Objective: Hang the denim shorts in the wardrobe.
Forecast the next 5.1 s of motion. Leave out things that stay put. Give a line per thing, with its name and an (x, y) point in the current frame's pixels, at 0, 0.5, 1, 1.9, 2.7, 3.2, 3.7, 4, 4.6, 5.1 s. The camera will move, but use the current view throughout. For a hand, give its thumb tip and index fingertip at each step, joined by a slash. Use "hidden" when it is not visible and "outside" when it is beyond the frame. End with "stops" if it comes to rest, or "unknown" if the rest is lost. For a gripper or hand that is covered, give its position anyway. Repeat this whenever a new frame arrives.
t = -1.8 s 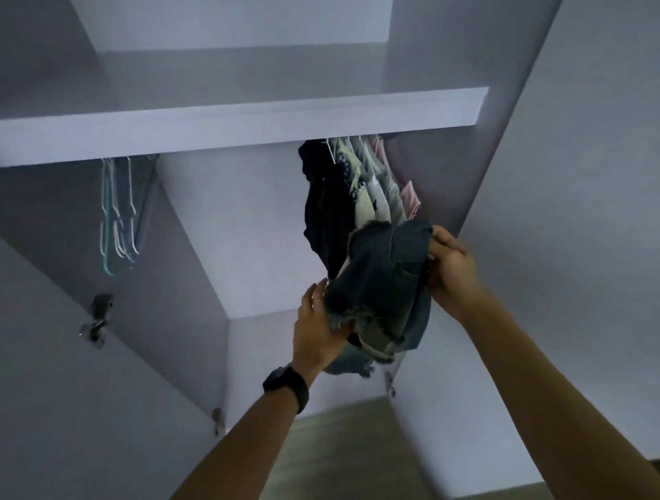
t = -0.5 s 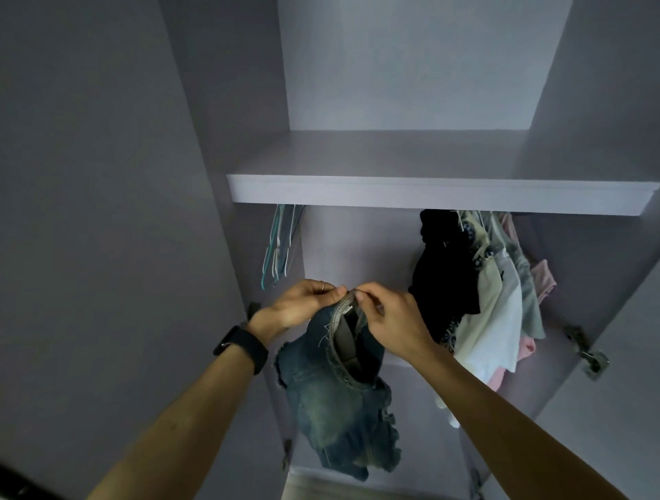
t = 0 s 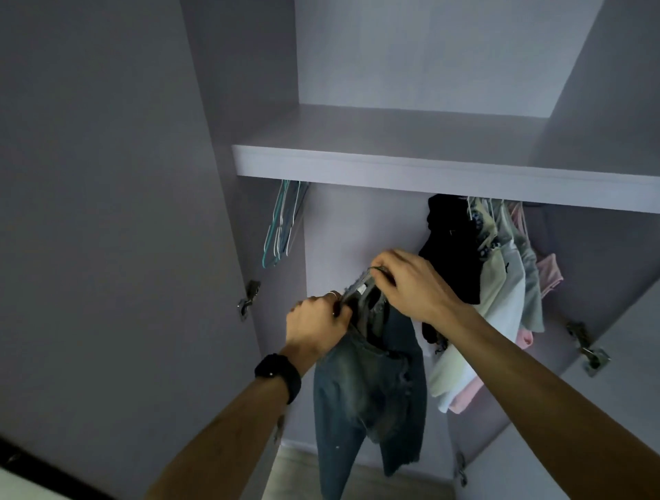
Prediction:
frayed blue denim garment: (369, 376) (353, 374) (348, 376) (232, 357) (229, 361) (293, 390) (394, 486) outside (384, 444) (377, 445)
white wire hanger: (294, 216) (294, 216) (294, 216) (298, 209) (321, 204) (367, 294) (376, 380) (388, 369) (417, 365) (352, 357)
left hand: (344, 302)/(334, 308) (338, 319)/(330, 315) (299, 285)/(290, 289) (189, 250)/(188, 237) (188, 259)/(189, 244) (274, 319)/(270, 299) (342, 397)/(353, 390) (365, 414)/(377, 406) (370, 362)/(363, 341) (345, 348)/(346, 335)
right hand: (376, 269)/(378, 268) (408, 283)/(406, 281) (357, 328)/(354, 321) (284, 239)/(302, 235) (324, 230)/(322, 228) (407, 321)/(419, 348) (411, 402)/(403, 432) (410, 328)/(394, 351) (388, 393)/(406, 391) (349, 379)/(345, 368)

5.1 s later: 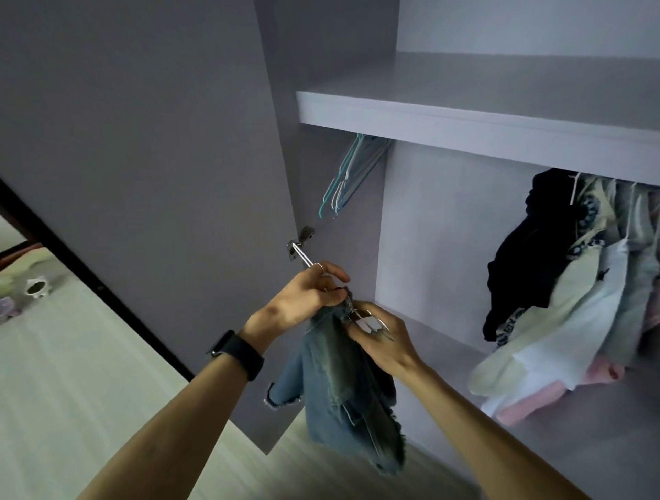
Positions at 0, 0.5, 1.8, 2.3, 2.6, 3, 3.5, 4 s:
frayed blue denim garment: (345, 387) (332, 383) (325, 359) (321, 366) (344, 372) (338, 371) (347, 314) (346, 316)
white wire hanger: (345, 304) (341, 265) (381, 352) (363, 352) (364, 353) (384, 351) (411, 238) (402, 206)
left hand: (342, 295)/(346, 284) (326, 309)/(310, 292) (359, 278)/(352, 275) (301, 298)/(306, 289) (326, 334)/(333, 319) (362, 317)/(347, 293) (367, 220)/(344, 218) (358, 228)/(344, 245)
right hand: (344, 325)/(342, 315) (353, 280)/(364, 286) (380, 342)/(387, 355) (360, 331)/(356, 336) (344, 308)/(338, 315) (362, 321)/(356, 323) (398, 286)/(430, 269) (373, 307)/(371, 292)

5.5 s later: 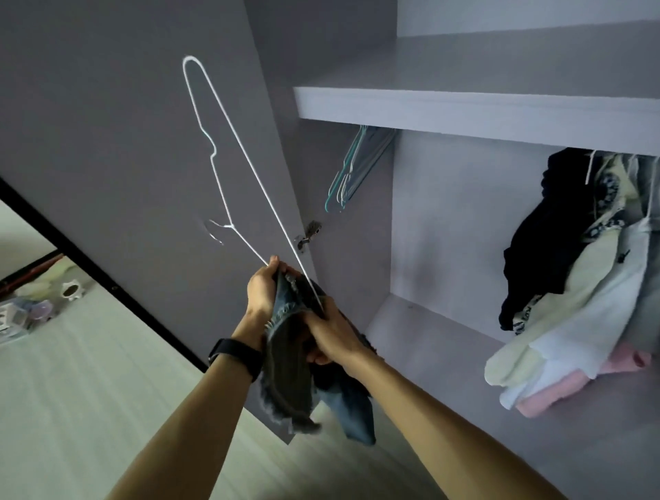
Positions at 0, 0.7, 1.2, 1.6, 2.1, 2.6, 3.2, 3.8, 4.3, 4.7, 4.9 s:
frayed blue denim garment: (304, 361) (317, 360) (355, 348) (360, 333) (385, 317) (370, 304) (361, 302) (352, 303) (358, 299) (381, 308) (385, 292)
white wire hanger: (247, 211) (343, 254) (356, 260) (353, 263) (353, 250) (354, 242) (367, 250) (361, 240) (374, 247) (378, 250) (385, 241)
left hand: (278, 258)/(286, 273) (298, 267)/(296, 288) (308, 264)/(300, 280) (305, 260)/(299, 260) (301, 252)/(300, 250) (294, 242)/(294, 242) (289, 233)/(282, 225) (306, 248)/(291, 222) (298, 205)/(305, 224) (302, 277)/(298, 255) (289, 251)/(280, 229)
right hand: (296, 310)/(306, 306) (324, 302)/(330, 296) (350, 292)/(355, 273) (414, 289)/(420, 276) (448, 246)/(450, 245) (407, 221)/(415, 221) (378, 235)/(392, 250) (380, 221)/(397, 230) (389, 245)/(396, 243) (391, 233)/(400, 236) (397, 225)/(413, 227)

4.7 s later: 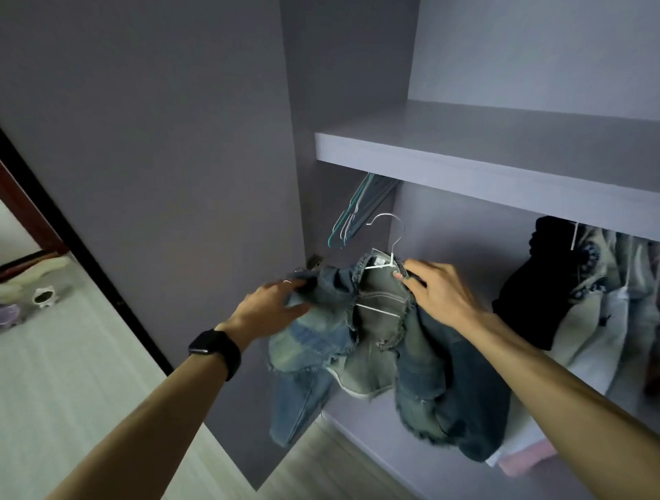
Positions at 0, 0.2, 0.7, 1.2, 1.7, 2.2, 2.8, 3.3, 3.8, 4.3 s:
frayed blue denim garment: (382, 345) (387, 330) (396, 337) (379, 350) (377, 363) (384, 365) (402, 360) (382, 359) (401, 357) (423, 333)
white wire hanger: (384, 289) (393, 280) (443, 284) (402, 299) (385, 308) (392, 313) (430, 317) (401, 314) (407, 312) (434, 283)
left hand: (307, 306)/(304, 284) (297, 279)/(290, 256) (298, 277)/(292, 279) (362, 284)/(360, 284) (344, 308)/(318, 309) (364, 311)/(335, 311) (324, 288)/(323, 299) (425, 295)/(425, 297) (434, 283)/(428, 290) (432, 199)/(446, 158)
right hand: (398, 274)/(406, 278) (405, 267)/(420, 271) (467, 268)/(481, 281) (423, 283)/(429, 288) (401, 290)/(409, 299) (405, 296)/(408, 299) (445, 299)/(449, 301) (424, 312)/(439, 332) (436, 318)/(441, 320) (457, 300)/(461, 309)

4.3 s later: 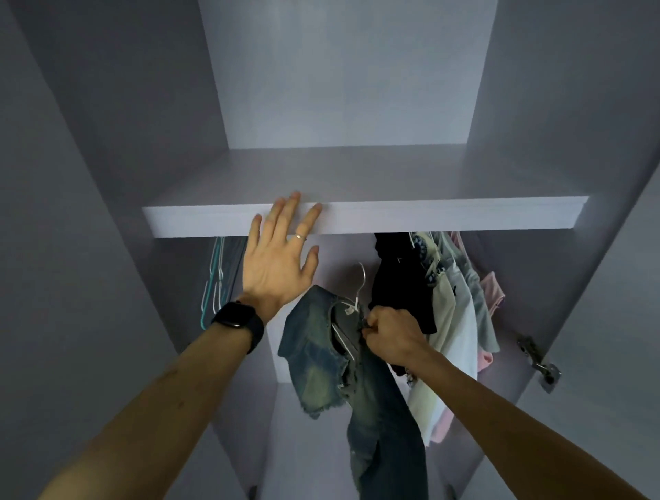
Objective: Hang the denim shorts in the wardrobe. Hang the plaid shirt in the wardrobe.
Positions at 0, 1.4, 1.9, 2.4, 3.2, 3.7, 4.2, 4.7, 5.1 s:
frayed blue denim garment: (356, 376) (364, 309) (371, 322) (383, 325) stops
white wire hanger: (349, 325) (383, 229) (377, 240) (384, 233) stops
left hand: (314, 246)/(312, 205) (320, 218)/(302, 189) (319, 223)/(302, 194) (361, 367)/(354, 323) (493, 475)/(514, 443) outside unknown
right hand: (369, 328)/(375, 334) (380, 239)/(385, 242) (365, 264)/(372, 253) (411, 383)/(405, 372) outside unknown

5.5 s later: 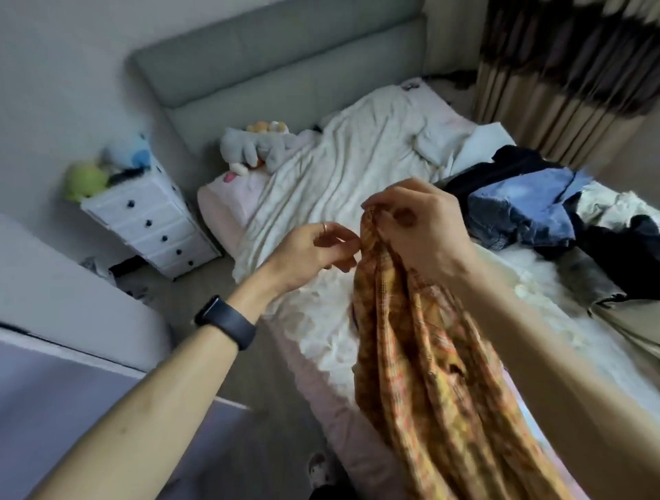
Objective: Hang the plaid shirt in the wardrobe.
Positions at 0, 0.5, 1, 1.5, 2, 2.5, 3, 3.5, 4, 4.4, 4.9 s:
orange plaid shirt: (438, 376) (217, 263) (106, 348) (128, 402) (97, 462) outside outside outside outside outside outside
left hand: (356, 247)/(359, 246) (134, 87)/(118, 105) (100, 122)/(95, 143) (41, 194)/(55, 213) outside outside outside unknown
right hand: (383, 218)/(366, 206) (142, 54)/(98, 33) (81, 191)/(143, 180) (68, 231)/(104, 221) (27, 330)/(25, 318) outside/(19, 497) outside outside outside unknown

